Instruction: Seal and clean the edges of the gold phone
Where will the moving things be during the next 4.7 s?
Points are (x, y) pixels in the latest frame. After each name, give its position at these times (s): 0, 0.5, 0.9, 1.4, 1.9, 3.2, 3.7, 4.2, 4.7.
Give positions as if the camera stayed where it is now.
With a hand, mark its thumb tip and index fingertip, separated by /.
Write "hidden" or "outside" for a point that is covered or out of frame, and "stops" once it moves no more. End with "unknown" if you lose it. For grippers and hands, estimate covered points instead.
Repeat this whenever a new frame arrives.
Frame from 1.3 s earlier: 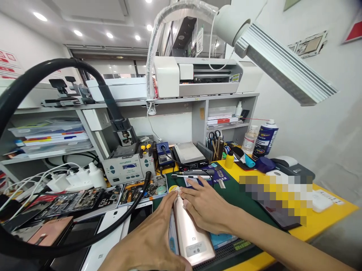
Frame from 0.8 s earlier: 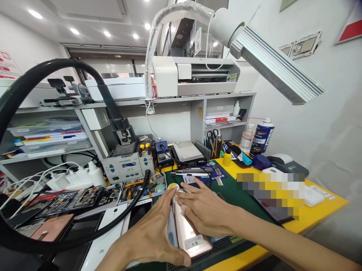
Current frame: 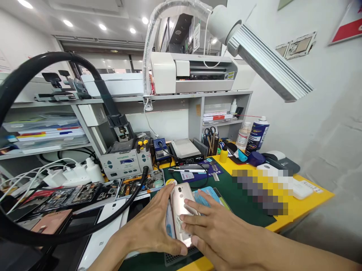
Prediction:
small white cleaning wipe: (181, 222) (174, 196) (174, 195) (178, 225) (185, 213) (219, 165) (219, 168) (224, 168) (218, 178)
left hand: (182, 255)/(173, 183) (183, 258)/(172, 183) (181, 254)/(172, 183) (180, 253)/(177, 183) (183, 256)/(176, 183) (184, 248)/(173, 183) (184, 247)/(174, 184) (180, 199)/(178, 185) (184, 241)/(174, 183)
right hand: (195, 242)/(180, 229) (178, 202)/(170, 195) (179, 214)/(171, 205) (189, 248)/(177, 232) (196, 233)/(182, 219) (224, 160)/(218, 161) (222, 162)/(217, 163) (224, 162)/(222, 167) (212, 222)/(206, 190)

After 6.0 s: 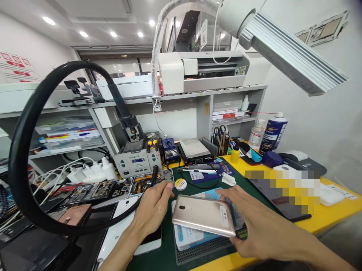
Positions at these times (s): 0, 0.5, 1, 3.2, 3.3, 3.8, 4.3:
small white cleaning wipe: (228, 180) (228, 180) (228, 180) (178, 184) (178, 184) (179, 186) (179, 187)
left hand: (171, 182)/(175, 198) (173, 184)/(177, 188) (174, 186)/(173, 183) (177, 182)/(177, 185) (177, 182)/(176, 180) (181, 188)/(175, 176) (179, 189)/(176, 176)
right hand: (238, 239)/(217, 193) (238, 222)/(209, 186) (236, 164)/(239, 172) (184, 180)/(177, 181) (182, 181)/(177, 180) (184, 185)/(178, 181) (182, 184)/(176, 182)

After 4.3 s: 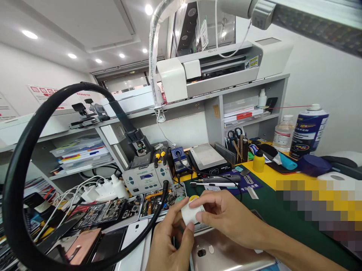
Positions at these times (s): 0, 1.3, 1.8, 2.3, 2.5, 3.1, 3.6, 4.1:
small white cleaning wipe: (192, 213) (195, 213) (196, 214) (198, 221) (198, 222) (196, 221) (197, 225) (199, 227)
left hand: (192, 219)/(188, 198) (193, 214)/(191, 207) (196, 216)/(192, 208) (197, 218)/(193, 216) (194, 215)/(196, 225) (193, 211)/(193, 233) (196, 215)/(193, 239) (197, 218)/(196, 239)
right hand: (196, 212)/(188, 208) (198, 213)/(189, 204) (199, 211)/(192, 209) (198, 218)/(198, 224) (201, 222)/(200, 225) (193, 214)/(213, 227) (197, 229)/(202, 243) (198, 230)/(203, 239)

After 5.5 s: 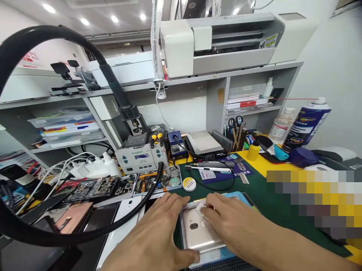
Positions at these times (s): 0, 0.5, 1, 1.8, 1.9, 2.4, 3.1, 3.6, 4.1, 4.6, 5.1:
gold phone: (209, 224) (209, 224) (218, 227) (211, 227) (211, 227) (211, 226) (209, 228) (210, 228) (217, 229) (212, 232) (212, 233)
small white cleaning wipe: (200, 207) (201, 213) (206, 205) (212, 206) (206, 209) (201, 202) (198, 214) (196, 208) (196, 212) (192, 214) (194, 222)
left hand: (194, 260)/(188, 202) (191, 255)/(188, 199) (194, 258)/(189, 198) (193, 258)/(192, 195) (194, 256)/(192, 196) (193, 255)/(191, 199) (194, 256)/(188, 196) (193, 258)/(188, 198) (194, 258)/(191, 198) stops
right hand: (221, 227)/(206, 219) (209, 238)/(211, 233) (211, 198)/(209, 211) (233, 228)/(214, 226) (226, 232)/(209, 229) (217, 215)/(209, 218) (213, 224)/(204, 228) (212, 225)/(205, 232) (204, 212)/(207, 222) (204, 220)/(202, 224) (206, 224)/(203, 228)

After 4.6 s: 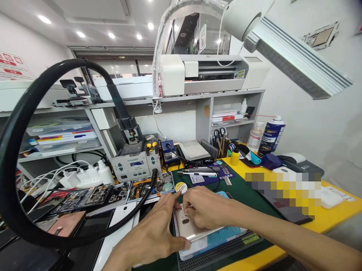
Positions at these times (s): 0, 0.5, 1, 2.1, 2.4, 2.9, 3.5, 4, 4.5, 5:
gold phone: (201, 224) (201, 225) (203, 220) hidden hidden (204, 213) (201, 214) (206, 214) stops
small white cleaning wipe: (184, 212) (187, 217) hidden (218, 186) (217, 187) (214, 190) (189, 196) (228, 189) (230, 192) (233, 202)
right hand: (194, 215)/(193, 219) (196, 218)/(194, 221) (199, 202)/(197, 206) (233, 197)/(219, 191) (232, 199)/(218, 191) (234, 205)/(214, 196) (194, 214)/(186, 200) (245, 195)/(227, 187) (236, 188)/(227, 184) (237, 197)/(228, 190)

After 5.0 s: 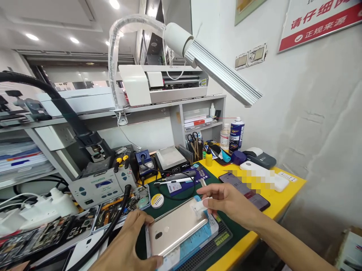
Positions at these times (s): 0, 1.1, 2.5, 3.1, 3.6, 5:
gold phone: (178, 227) (190, 225) (176, 224) (172, 227) (175, 225) (166, 232)
small white cleaning wipe: (200, 206) (196, 222) (199, 213) (177, 215) (186, 210) (151, 220)
left hand: (151, 255)/(155, 227) (197, 224)/(191, 241) (149, 257)/(150, 243) (151, 256)/(150, 248) (150, 250)/(149, 215) (151, 256)/(145, 208)
right hand: (201, 201)/(197, 194) (199, 217)/(201, 238) (214, 223)/(197, 214) (186, 228)/(173, 216) (189, 214)/(182, 209) (154, 230)/(147, 227)

